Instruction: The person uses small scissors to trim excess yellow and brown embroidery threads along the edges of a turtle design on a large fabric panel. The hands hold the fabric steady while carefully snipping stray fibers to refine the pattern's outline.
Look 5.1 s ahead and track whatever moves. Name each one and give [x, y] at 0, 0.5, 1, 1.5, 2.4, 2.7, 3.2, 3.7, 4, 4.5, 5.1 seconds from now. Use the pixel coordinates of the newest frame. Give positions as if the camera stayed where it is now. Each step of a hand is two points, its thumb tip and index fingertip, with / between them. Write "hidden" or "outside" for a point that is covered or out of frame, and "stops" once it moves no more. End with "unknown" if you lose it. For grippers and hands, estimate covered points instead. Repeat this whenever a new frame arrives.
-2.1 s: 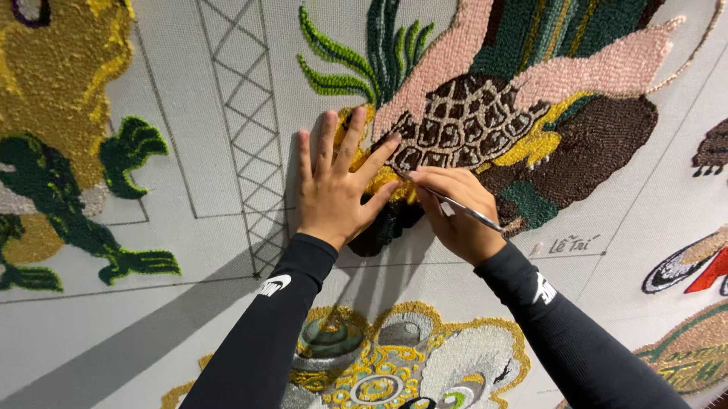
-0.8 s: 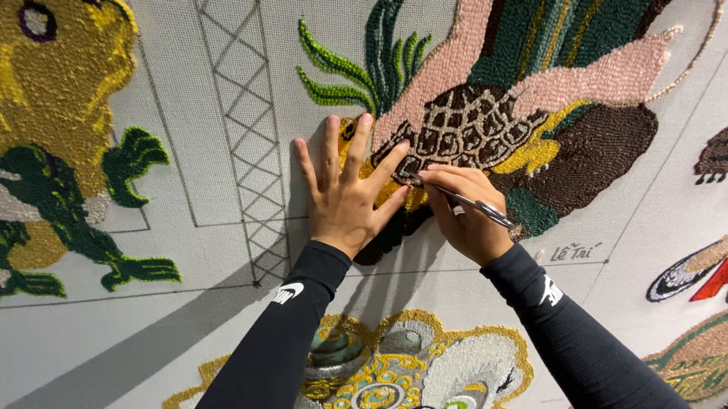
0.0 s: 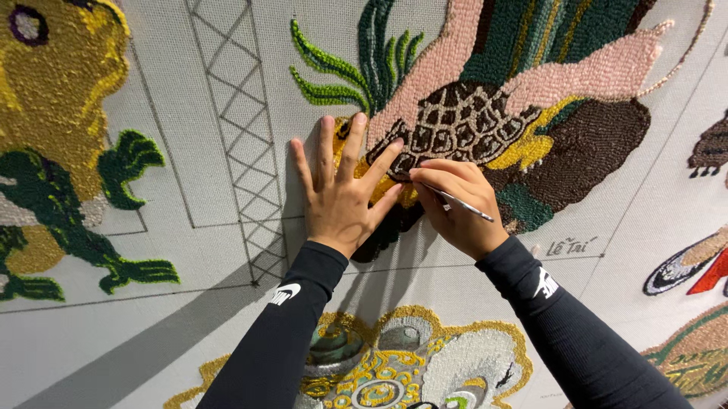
small silver scissors: [450, 198] [457, 197] [448, 198] [450, 198] [460, 190] [452, 191] [452, 194] [460, 197] [461, 199] [455, 199] [469, 207]
left hand: [400, 187]/[399, 144] [402, 187]/[399, 143] [401, 187]/[399, 143] [400, 188]/[400, 143] [403, 189]/[400, 145] [402, 189]/[400, 145] [401, 188]/[401, 145] [403, 191]/[401, 147] [404, 190]/[400, 147] [402, 190]/[401, 147] [405, 195]/[377, 132]
right hand: [418, 185]/[416, 173] [424, 186]/[420, 173] [418, 185]/[414, 173] [418, 183]/[415, 172] [428, 180]/[425, 170] [420, 178]/[417, 168] [421, 179]/[418, 169] [426, 180]/[424, 169] [427, 184]/[424, 172] [424, 182]/[423, 171] [432, 187]/[430, 176]

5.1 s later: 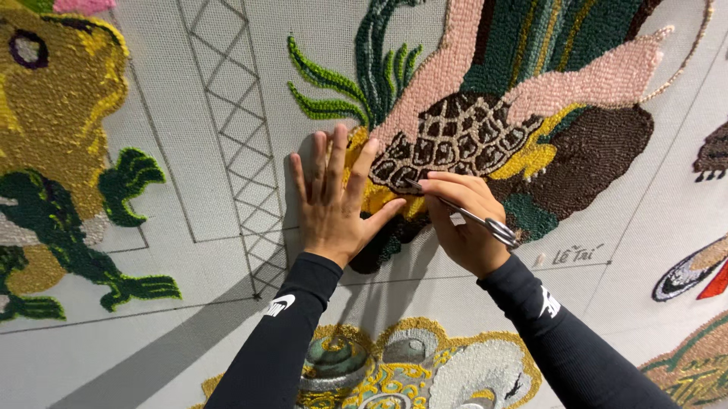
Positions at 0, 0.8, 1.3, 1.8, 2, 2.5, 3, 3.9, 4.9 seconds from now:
small silver scissors: [466, 214] [436, 200] [436, 197] [432, 198] [462, 190] [467, 190] [455, 186] [450, 184] [443, 186]
left hand: [403, 202]/[373, 141] [380, 180]/[360, 137] [377, 180]/[355, 137] [378, 178]/[371, 135] [388, 190]/[372, 143] [397, 219]/[390, 171] [399, 221]/[394, 165] [401, 218]/[396, 169] [407, 218]/[395, 162]
right hand: [429, 194]/[427, 183] [401, 181]/[398, 169] [402, 179]/[398, 168] [401, 182]/[398, 170] [425, 179]/[421, 167] [430, 176]/[427, 162] [418, 171]/[415, 158] [414, 165]/[412, 155] [411, 167]/[409, 157]

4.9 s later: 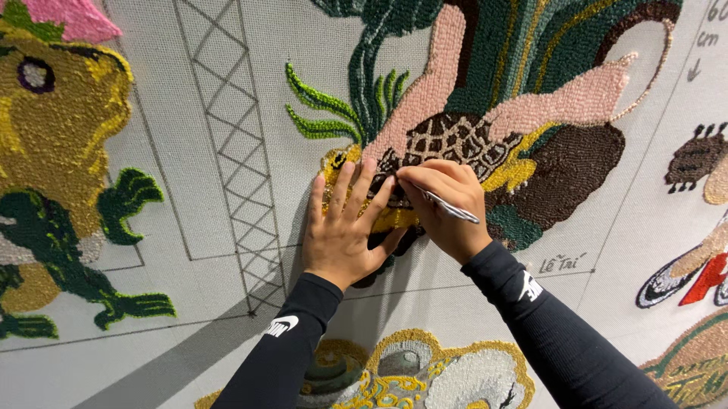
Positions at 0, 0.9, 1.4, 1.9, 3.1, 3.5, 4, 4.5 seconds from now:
right hand: [406, 183]/[404, 174] [415, 182]/[413, 173] [410, 177]/[408, 168] [414, 180]/[411, 171] [411, 176]/[409, 168] [408, 174]/[406, 164] [401, 179]/[400, 171] [392, 180]/[390, 171]

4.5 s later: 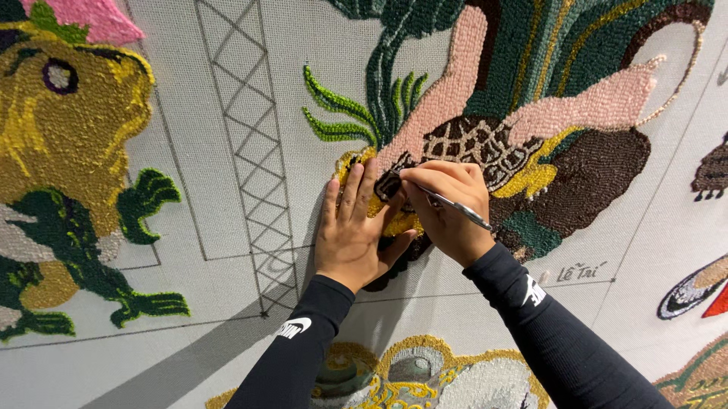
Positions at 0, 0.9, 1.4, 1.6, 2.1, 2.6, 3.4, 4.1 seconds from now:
small silver scissors: [447, 202] [507, 195] [501, 180] [487, 178] [479, 179] [475, 170] [507, 103] [525, 134]
left hand: [413, 230]/[407, 181] [416, 241]/[405, 183] [384, 226]/[356, 169] [364, 222]/[345, 168] [362, 223]/[343, 170] [368, 206]/[340, 153] [369, 171]/[348, 102] [396, 215]/[360, 154]
right hand: [407, 183]/[405, 174] [472, 186]/[460, 178] [478, 174]/[466, 169] [464, 176]/[457, 168] [462, 180]/[450, 171] [458, 168]/[450, 160] [485, 96]/[476, 104] [508, 125]/[500, 130]

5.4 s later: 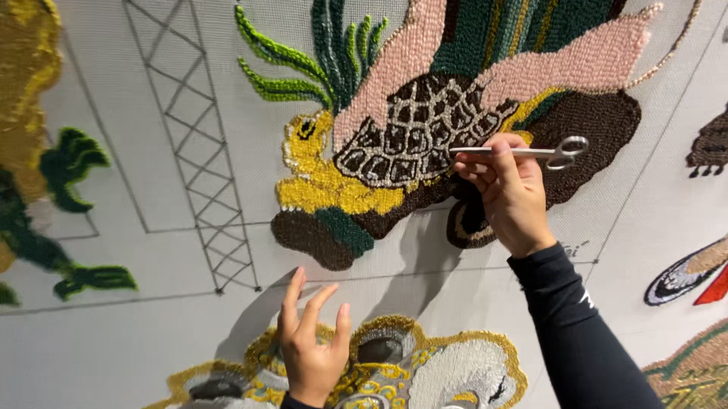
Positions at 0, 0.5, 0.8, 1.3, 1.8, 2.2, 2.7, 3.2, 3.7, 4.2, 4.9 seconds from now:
small silver scissors: [519, 152] [521, 157] [520, 164] [486, 178] [455, 204] [444, 204] [448, 202] [446, 197] [453, 202] [440, 203] [443, 204]
left hand: [343, 307]/[332, 287] [352, 291]/[332, 265] [352, 267]/[337, 246] [404, 205]/[391, 159] [395, 201]/[389, 160] stops
right hand: [503, 145]/[491, 148] [501, 151]/[497, 143] [499, 162]/[492, 155] [451, 183]/[447, 176] [423, 198]/[424, 186] [412, 192]/[411, 180] [418, 194]/[415, 183] [412, 189]/[411, 178] [419, 191]/[414, 180] [407, 189]/[407, 178] [411, 192]/[408, 180]

